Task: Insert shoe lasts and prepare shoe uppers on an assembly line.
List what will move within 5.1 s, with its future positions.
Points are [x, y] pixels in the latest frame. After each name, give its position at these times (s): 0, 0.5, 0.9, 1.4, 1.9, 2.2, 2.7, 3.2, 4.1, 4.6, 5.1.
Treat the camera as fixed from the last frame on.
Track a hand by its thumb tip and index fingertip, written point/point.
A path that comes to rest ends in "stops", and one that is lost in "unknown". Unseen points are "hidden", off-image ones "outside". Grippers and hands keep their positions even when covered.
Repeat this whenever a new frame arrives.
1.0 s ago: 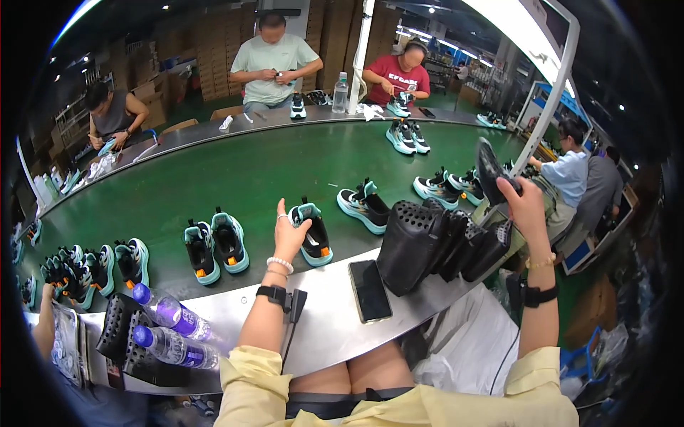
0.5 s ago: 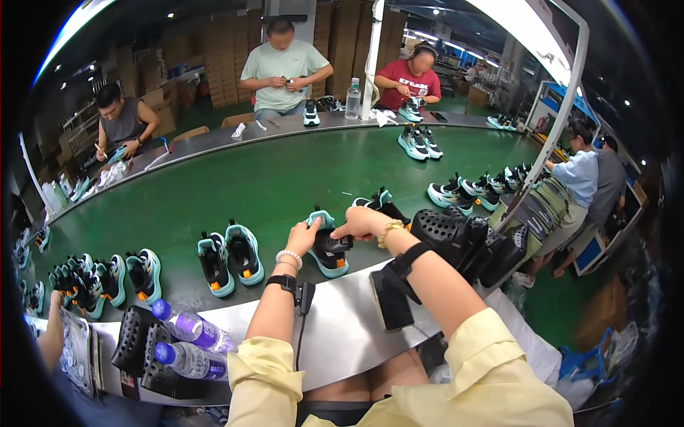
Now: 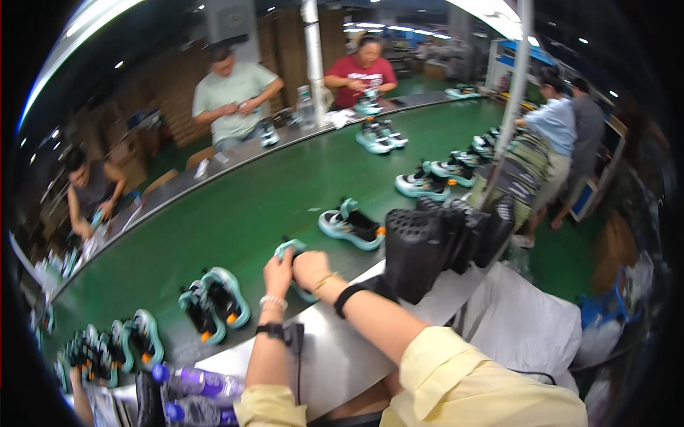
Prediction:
black and mint sneaker: [296, 267] [273, 270] [273, 269] [268, 275] [274, 282] [276, 285] [259, 281] stops
black and mint sneaker: [352, 226] [352, 226] [352, 226] [352, 226] [352, 226] [352, 226] [352, 226] [324, 244] [303, 262] [295, 261] [297, 270]
black perforated shoe last: [499, 222] [499, 222] [499, 222] [499, 222] [499, 222] [499, 222] [504, 222] [528, 186] [341, 280] [313, 252] [309, 276]
left hand: [289, 248]/[286, 263] [275, 262]/[269, 264] [289, 275]/[270, 259] [279, 283]/[260, 265] [276, 290]/[262, 269] [283, 287]/[269, 275] [298, 240]/[288, 213] [337, 259]/[325, 256] [344, 298]/[340, 286] [317, 278]/[306, 269] [320, 288]/[309, 282]
right hand: [296, 267]/[302, 269] [281, 278]/[285, 275] [295, 311]/[296, 297] [290, 313]/[290, 304] [286, 320]/[287, 299] [325, 342]/[316, 316] [506, 193]/[520, 198] [527, 174]/[536, 176] [362, 295]/[367, 275] [320, 257]/[339, 252] [294, 274]/[311, 263]

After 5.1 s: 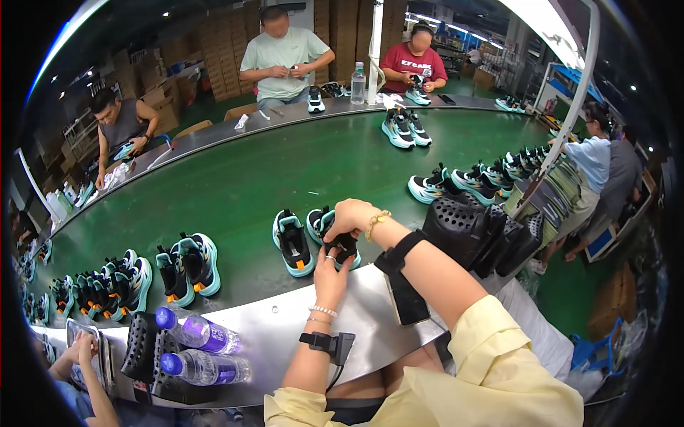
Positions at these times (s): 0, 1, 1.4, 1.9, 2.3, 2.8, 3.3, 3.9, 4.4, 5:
black and mint sneaker: [331, 236] [325, 236] [314, 243] [316, 239] [313, 245] [309, 244] [286, 241] [286, 251] stops
left hand: [350, 259]/[340, 251] [337, 260]/[331, 252] [322, 245]/[297, 218] [318, 241]/[300, 225] [316, 250]/[299, 223] [314, 244]/[291, 228] [292, 262]/[278, 247] [279, 256]/[283, 253] [305, 257]/[305, 260] [315, 263]/[310, 270]
right hand: [329, 239]/[347, 232] [327, 238]/[328, 238] [325, 270]/[323, 257] [325, 277]/[326, 259] [319, 281]/[321, 261] [334, 272]/[326, 271] [328, 281]/[319, 274] [330, 278]/[324, 275] [335, 279]/[329, 279] [338, 274]/[336, 279]

